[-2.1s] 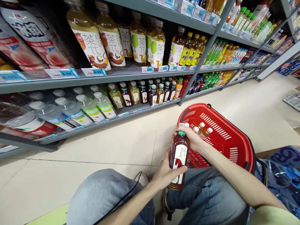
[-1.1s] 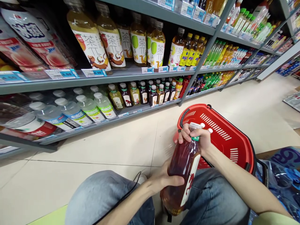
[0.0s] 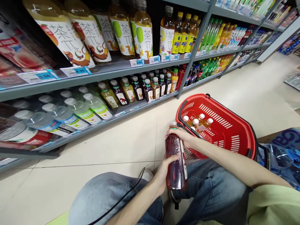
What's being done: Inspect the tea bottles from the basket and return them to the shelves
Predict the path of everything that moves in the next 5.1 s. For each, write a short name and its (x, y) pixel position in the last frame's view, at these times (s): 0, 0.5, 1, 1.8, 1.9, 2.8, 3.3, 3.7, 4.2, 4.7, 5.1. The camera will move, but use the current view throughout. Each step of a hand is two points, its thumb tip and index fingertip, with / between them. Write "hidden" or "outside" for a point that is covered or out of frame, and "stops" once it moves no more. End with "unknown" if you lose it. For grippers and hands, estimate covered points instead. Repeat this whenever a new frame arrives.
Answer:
left hand: (179, 155)/(181, 158) (179, 155)/(181, 159) (177, 155)/(181, 161) (170, 152)/(185, 164) (171, 152)/(184, 165) unknown
right hand: (167, 134)/(167, 135) (167, 134)/(167, 136) (166, 133)/(167, 135) (185, 114)/(179, 119) (179, 117)/(174, 120) (169, 126)/(169, 131) stops

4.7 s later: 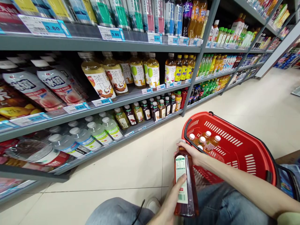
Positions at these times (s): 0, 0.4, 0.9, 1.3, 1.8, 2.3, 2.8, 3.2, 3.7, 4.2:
dark red tea bottle: (185, 181) (185, 181) (184, 177) (188, 163) (183, 178) (183, 180) (182, 179) (182, 179) (179, 179) (186, 189)
right hand: (176, 144)/(178, 149) (176, 144)/(178, 148) (178, 138)/(179, 143) (188, 130)/(189, 136) (186, 134)/(185, 137) (186, 135)/(186, 136) (186, 135)/(187, 136) (187, 134)/(187, 135) (187, 139)/(183, 130) (177, 149)/(181, 143)

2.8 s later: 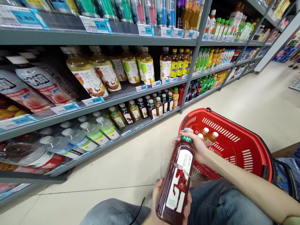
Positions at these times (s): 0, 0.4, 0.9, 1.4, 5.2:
dark red tea bottle: (177, 179) (177, 180) (172, 181) (180, 189) (129, 120)
left hand: (164, 176)/(187, 199) (165, 176)/(185, 197) (161, 177)/(188, 181) (179, 185)/(200, 196) unknown
right hand: (181, 133)/(182, 134) (182, 133)/(182, 134) (182, 139)/(177, 129) (171, 148)/(176, 142) (127, 125)/(134, 114)

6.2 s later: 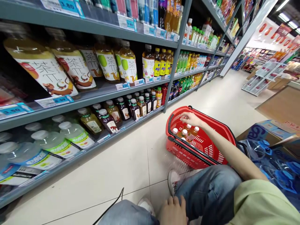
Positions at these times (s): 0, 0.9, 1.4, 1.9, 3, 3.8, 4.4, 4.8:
yellow-green tea bottle: hidden hidden (195, 133) (195, 137) (197, 139) (193, 146) (191, 146) (190, 146)
left hand: (185, 219)/(182, 196) (192, 171)/(189, 161) (178, 143)/(179, 123) unknown
right hand: (181, 119)/(179, 118) (187, 139)/(185, 137) (198, 127)/(198, 123) (199, 108)/(202, 104) unknown

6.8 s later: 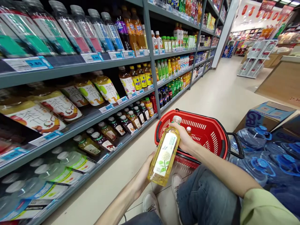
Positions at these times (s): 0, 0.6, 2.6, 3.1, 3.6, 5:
yellow-green tea bottle: (165, 154) (164, 148) (164, 175) (174, 175) (179, 161) (164, 168)
red shopping basket: (193, 139) (193, 139) (211, 149) (215, 152) (224, 157) (224, 157)
left hand: (156, 151)/(164, 156) (168, 170)/(160, 147) (159, 200)/(167, 168) (176, 204)/(175, 169) (190, 200)/(160, 162) (186, 209)/(163, 167)
right hand: (169, 124)/(168, 128) (171, 121)/(170, 125) (212, 173)/(198, 168) unknown

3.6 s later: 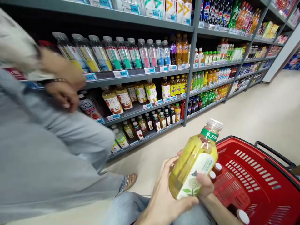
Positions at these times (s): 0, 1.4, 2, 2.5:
yellow-green tea bottle: (195, 164) (180, 165) (184, 167) (193, 176)
left hand: (197, 200)/(178, 158) (191, 208)/(179, 165) (190, 211)/(178, 166) (198, 221)/(180, 166)
right hand: (195, 171)/(183, 151) (182, 168)/(179, 158) (194, 168)/(181, 158) (214, 158)/(185, 150)

